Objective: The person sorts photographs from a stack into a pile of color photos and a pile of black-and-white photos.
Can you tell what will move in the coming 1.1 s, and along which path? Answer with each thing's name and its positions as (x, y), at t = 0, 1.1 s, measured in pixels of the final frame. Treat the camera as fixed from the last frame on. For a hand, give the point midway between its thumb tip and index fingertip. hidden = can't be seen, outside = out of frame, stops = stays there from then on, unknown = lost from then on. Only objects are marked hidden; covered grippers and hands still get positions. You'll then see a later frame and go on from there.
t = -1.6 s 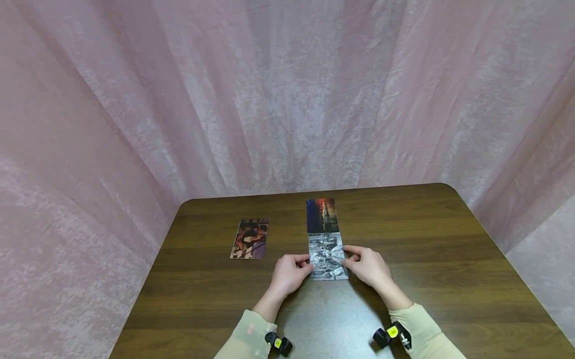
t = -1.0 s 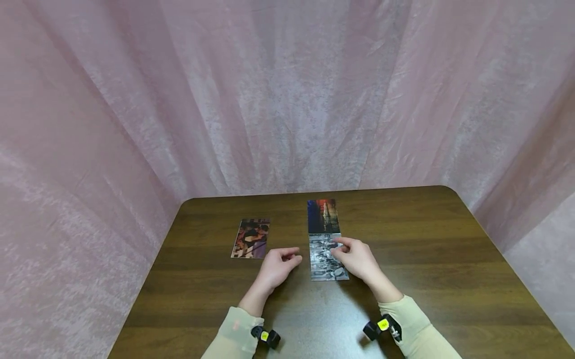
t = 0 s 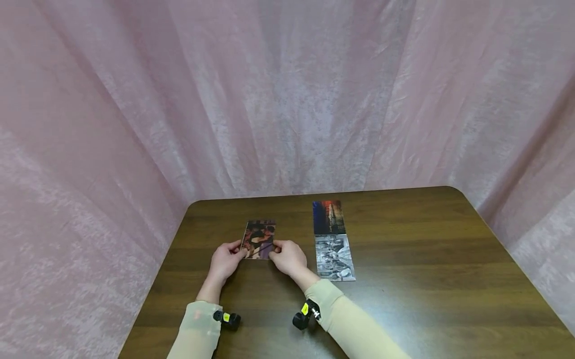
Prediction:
color photo in orange, brown and purple tones: (259, 239) (262, 228)
right hand: (269, 246) (274, 234)

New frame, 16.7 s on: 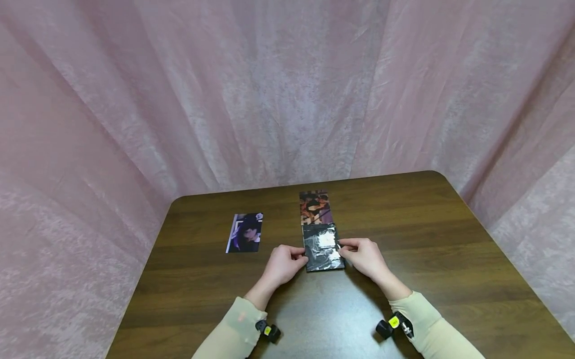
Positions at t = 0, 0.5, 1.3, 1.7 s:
left hand: (304, 254) (304, 254) (304, 254) (291, 249)

